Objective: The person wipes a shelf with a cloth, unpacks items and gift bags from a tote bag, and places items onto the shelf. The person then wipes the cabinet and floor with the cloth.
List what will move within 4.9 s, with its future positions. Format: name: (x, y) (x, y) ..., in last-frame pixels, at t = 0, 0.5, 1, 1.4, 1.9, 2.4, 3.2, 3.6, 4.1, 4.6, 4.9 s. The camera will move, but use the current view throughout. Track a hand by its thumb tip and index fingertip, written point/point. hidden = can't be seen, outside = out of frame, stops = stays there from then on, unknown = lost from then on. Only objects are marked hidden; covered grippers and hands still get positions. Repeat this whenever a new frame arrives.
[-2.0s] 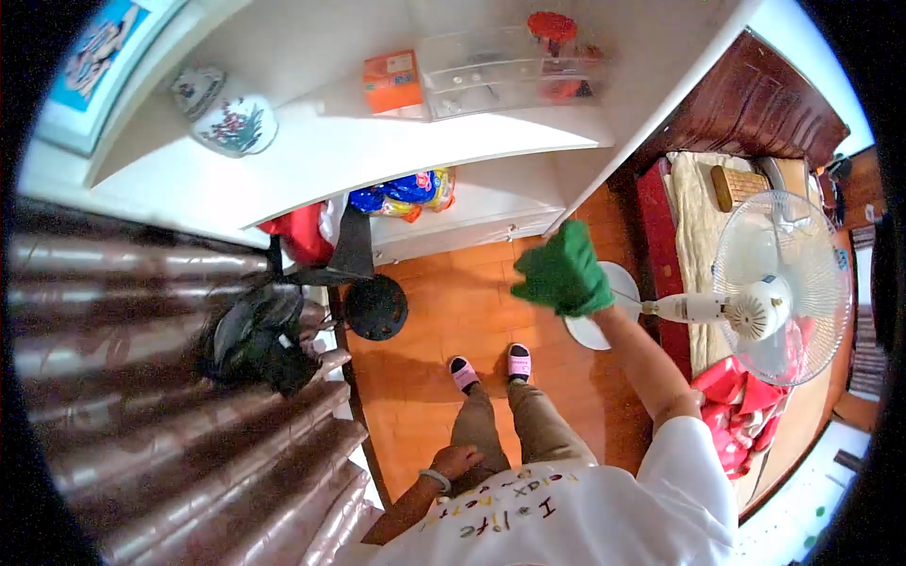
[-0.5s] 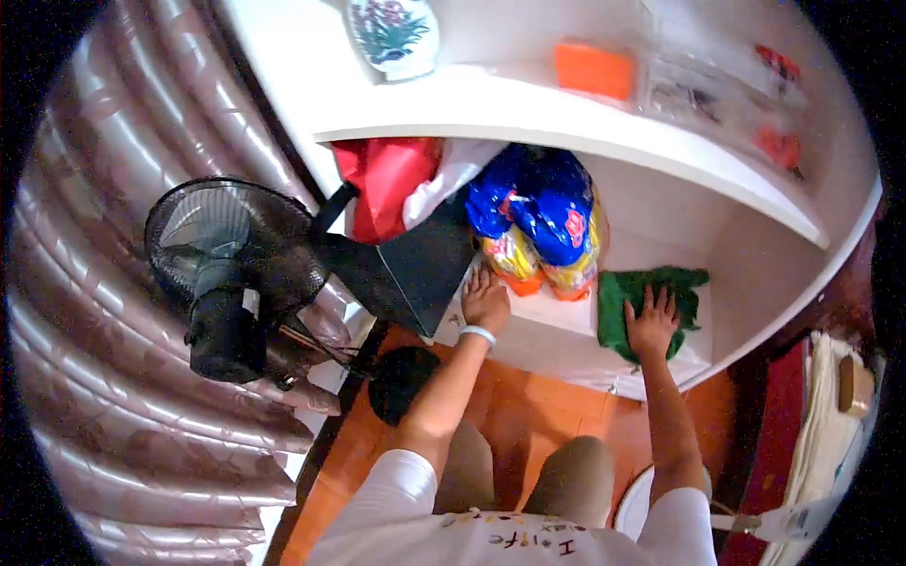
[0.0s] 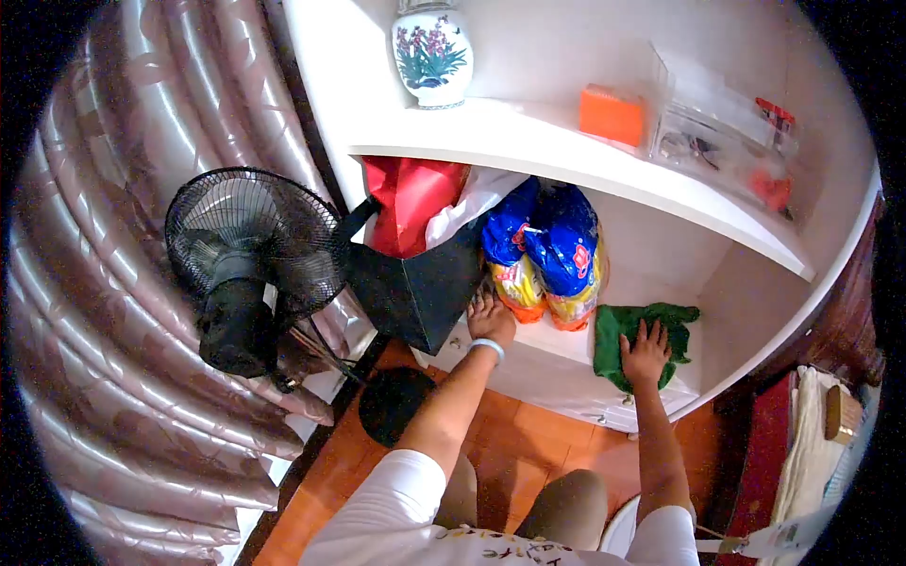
green cloth: (643, 341) (652, 343) (659, 303) (638, 300) (642, 347) (670, 308) (664, 336) (647, 330) (641, 330) (653, 327) (653, 327)
left hand: (506, 310)/(494, 288) (505, 312)/(494, 296) (506, 313)/(495, 297) (508, 313)/(495, 298) (508, 311)/(497, 301) (506, 314)/(496, 305) (506, 312)/(496, 303) (506, 311)/(495, 299) (511, 317)/(505, 280) (452, 272)/(444, 263) (469, 283)/(464, 275)
right hand: (625, 338)/(646, 320) (639, 343)/(656, 324) (641, 288)/(665, 287) (613, 303)/(627, 293) (628, 355)/(642, 334) (657, 301)/(675, 293) (654, 336)/(670, 320) (630, 327)/(651, 315) (629, 327)/(652, 315) (509, 286)/(500, 266) (544, 281)/(531, 254)

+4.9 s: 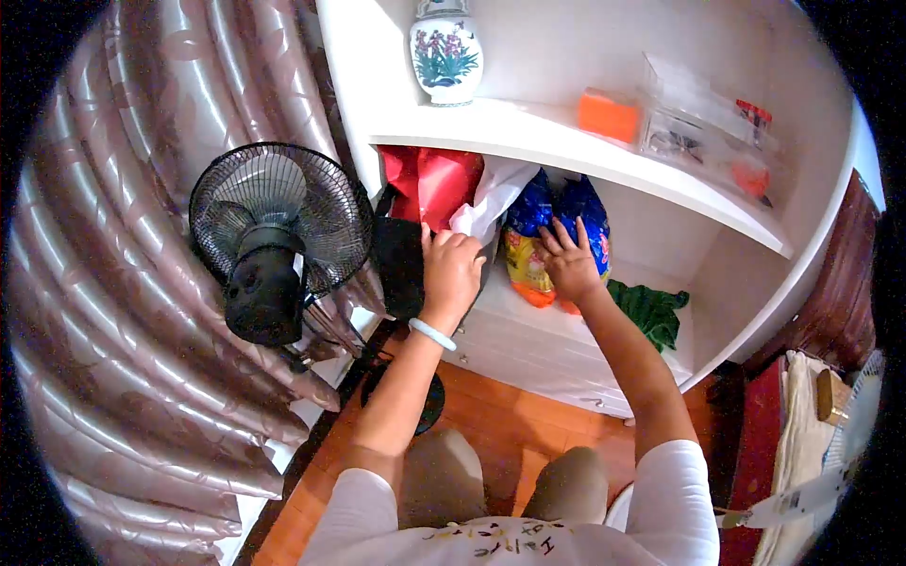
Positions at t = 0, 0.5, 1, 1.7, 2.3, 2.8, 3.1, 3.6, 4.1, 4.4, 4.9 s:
black tote bag: (413, 269) (436, 274) (466, 322) (465, 371) (438, 385) (452, 464) (462, 474) (498, 476) (521, 448) stops
red fabric bag with gold print: (429, 184) (435, 185) (436, 214) (428, 279) (420, 329) (406, 425) (431, 428) (506, 456) (498, 469) (491, 464) (486, 467)
red paper gift bag: hidden hidden hidden (381, 214) (406, 226) (448, 353) (489, 378) (538, 417) stops
thin white bag: (493, 195) (503, 198) (522, 223) (535, 282) (540, 342) (495, 450) (490, 461) (542, 475) (528, 469) (528, 469) hidden
blue and yellow snack bag: (529, 241) (536, 242) (564, 234) (506, 331) (506, 331) (506, 331) (506, 331) (506, 331) (506, 331) (506, 331) hidden
left hand: (483, 260)/(479, 252) (512, 264)/(512, 268) (561, 310)/(558, 311) (559, 402)/(560, 398) (509, 462)/(512, 456) (421, 551)/(429, 541) (418, 534)/(423, 528) (459, 508)/(461, 501) (462, 457)/(469, 452) (443, 461)/(441, 458) (434, 468)/(431, 465)
right hand: (547, 264)/(535, 239) (545, 260)/(537, 242) (548, 254)/(543, 237) (509, 209)/(496, 208) (518, 235)/(510, 226) (540, 371)/(525, 351) (562, 414)/(552, 395) (592, 424)/(598, 415) (548, 468)/(546, 449) (567, 465)/(563, 452) (517, 514)/(510, 504)

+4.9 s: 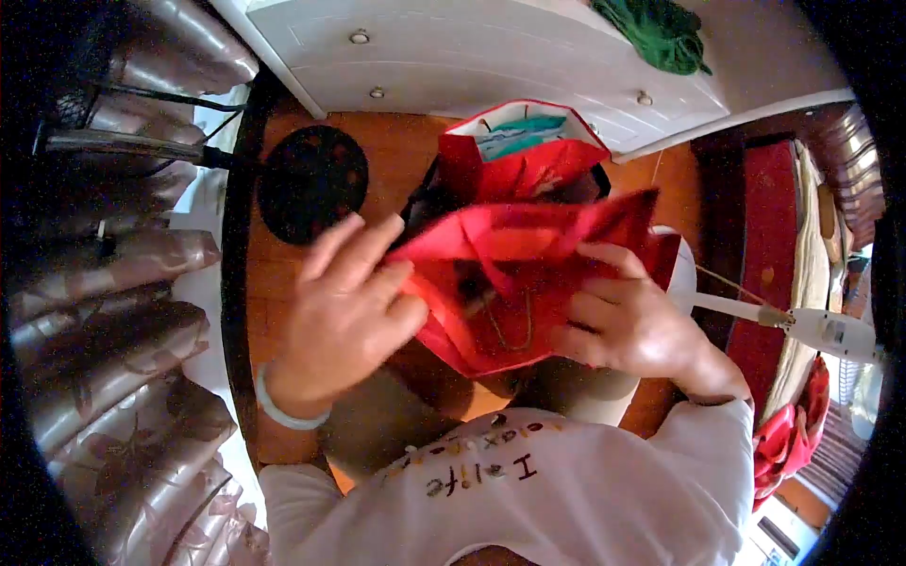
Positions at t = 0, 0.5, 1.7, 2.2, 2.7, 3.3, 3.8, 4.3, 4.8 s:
red fabric bag with gold print: (517, 283) (551, 284) (580, 306) (606, 314) (611, 307) (596, 311) (595, 299) (590, 323) (622, 372)
left hand: (399, 312)/(389, 308) (395, 287)/(381, 294) (517, 213)/(509, 201) (593, 277)/(606, 258) (541, 281)/(553, 270) (561, 321)/(579, 298) (537, 253)/(545, 225) (487, 229)/(491, 204) (435, 376)/(452, 303)
right hand: (582, 352)/(568, 338) (635, 364)/(632, 352) (642, 369)/(629, 353) (535, 338)/(505, 303) (553, 256)/(534, 207) (579, 320)/(549, 291) (640, 329)/(612, 304) (674, 359)/(697, 257) (690, 357)/(764, 241)

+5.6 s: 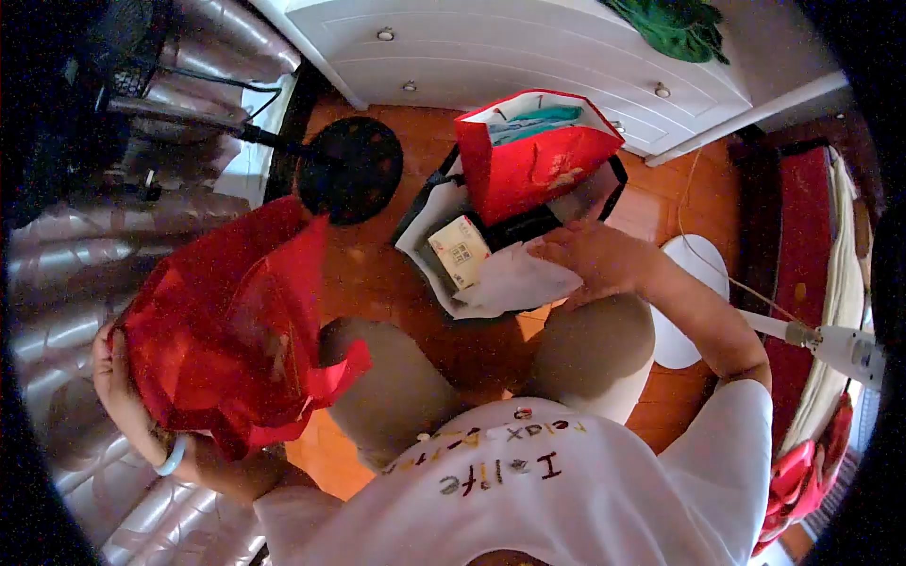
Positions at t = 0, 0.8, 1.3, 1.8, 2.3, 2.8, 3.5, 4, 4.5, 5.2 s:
red fabric bag with gold print: (234, 333) (291, 292) (271, 333) stops
thin white bag: (521, 279) (537, 199) (546, 198) (546, 198) (546, 198) (546, 198) (557, 201) (548, 213) (544, 236) (495, 262)
cream tissue pack: (460, 250) (460, 250) (456, 253) (444, 215) (427, 187) (390, 175) (381, 168) (397, 168) (404, 172) (410, 177)
left hand: (117, 335)/(122, 319) (227, 308)/(228, 300) (241, 273)/(228, 256) (386, 170)/(384, 149) (421, 196)/(400, 160) (386, 178)/(364, 153) (381, 171)/(354, 143) (397, 172)/(371, 143) (403, 179)/(378, 149) (410, 185)/(385, 150)
right hand: (564, 283)/(538, 253) (624, 179)/(602, 175) (489, 260)/(452, 236) (453, 198)/(437, 215) (470, 132)/(425, 174) (481, 261)/(466, 251) (512, 242)/(510, 236) (516, 232)/(508, 230) (518, 278)/(510, 275) (514, 264)/(504, 241)

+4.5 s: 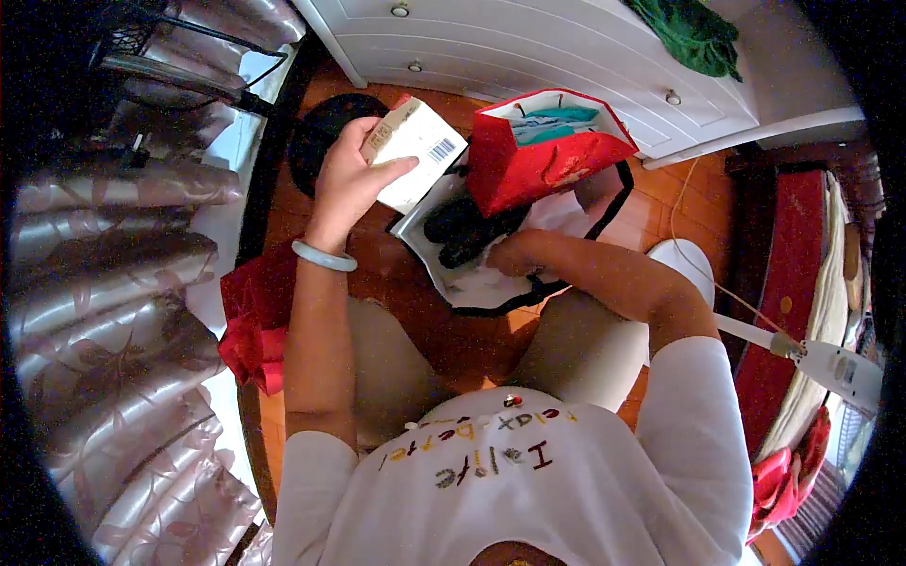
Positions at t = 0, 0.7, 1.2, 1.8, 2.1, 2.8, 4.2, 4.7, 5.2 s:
red paper gift bag: (546, 146) (546, 146) (546, 146) (530, 149) (531, 175) (540, 198) (538, 154) (521, 156) (517, 159)
thin white bag: (545, 229) (494, 252) (498, 261) (519, 248) stops
cream tissue pack: (413, 153) (420, 158) (428, 166) (438, 176) (437, 185) (439, 188) (477, 213) (478, 219) (473, 221)
left hand: (412, 159)/(385, 126) (420, 167)/(394, 128) (427, 175)/(403, 133) (435, 188)/(416, 143) (436, 197)/(420, 153) (436, 196)/(416, 150) (455, 229)/(455, 188) (455, 234)/(456, 212) (451, 234)/(449, 218)
right hand: (511, 270)/(502, 266) (510, 255)/(501, 231) (507, 266)/(505, 251) (579, 151)/(568, 81) (588, 188)/(575, 137) (602, 222)/(585, 174) (591, 146)/(573, 123) (563, 133)/(551, 111) (562, 138)/(550, 122)

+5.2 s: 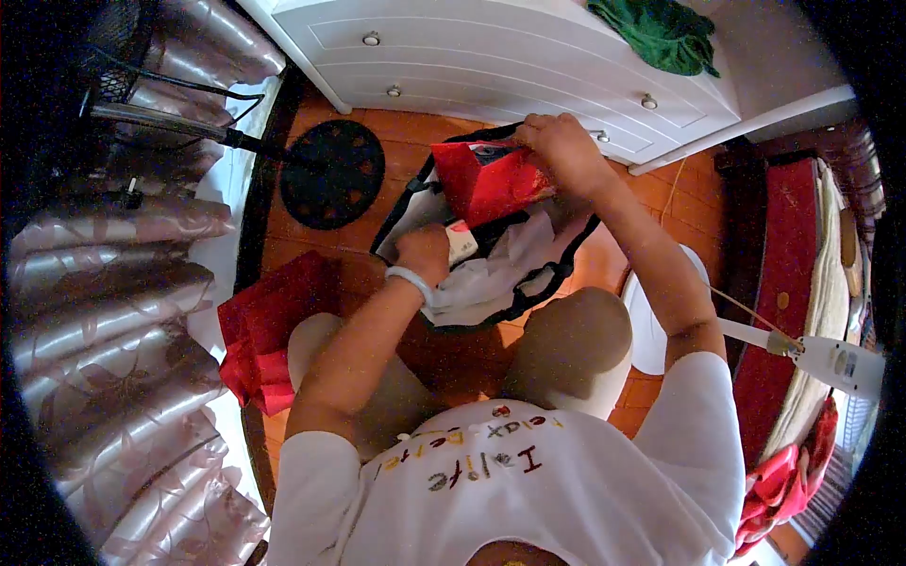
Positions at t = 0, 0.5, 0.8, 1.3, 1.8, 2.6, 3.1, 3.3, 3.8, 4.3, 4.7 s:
red fabric bag with gold print: (266, 331) (266, 331) (266, 331) (266, 331) (276, 356) (284, 301) (282, 305) (283, 302) (280, 294) (295, 291) (300, 289)
red paper gift bag: (493, 178) (500, 177) (497, 176) (486, 173) (503, 161) stops
cream tissue pack: (456, 242) (435, 223) (437, 226) (426, 229) (415, 232) stops
left hand: (435, 256)/(432, 241) (419, 233)/(416, 224) (427, 237)/(423, 226) (383, 243)/(373, 240) (313, 371)/(313, 361) (294, 334)/(285, 314) (297, 310)/(298, 305) (310, 299)/(312, 286) (302, 290)/(305, 286) (294, 284)/(296, 279) (279, 290)/(287, 284)
right hand: (534, 155)/(521, 140) (549, 153)/(532, 134) (546, 165)/(522, 126) (518, 178)/(497, 109) (276, 333)/(228, 300) (284, 244)/(292, 227) (290, 283)/(293, 270) (291, 267)/(296, 253) (293, 278)/(262, 237) (324, 268)/(298, 218) (325, 256)/(321, 234)

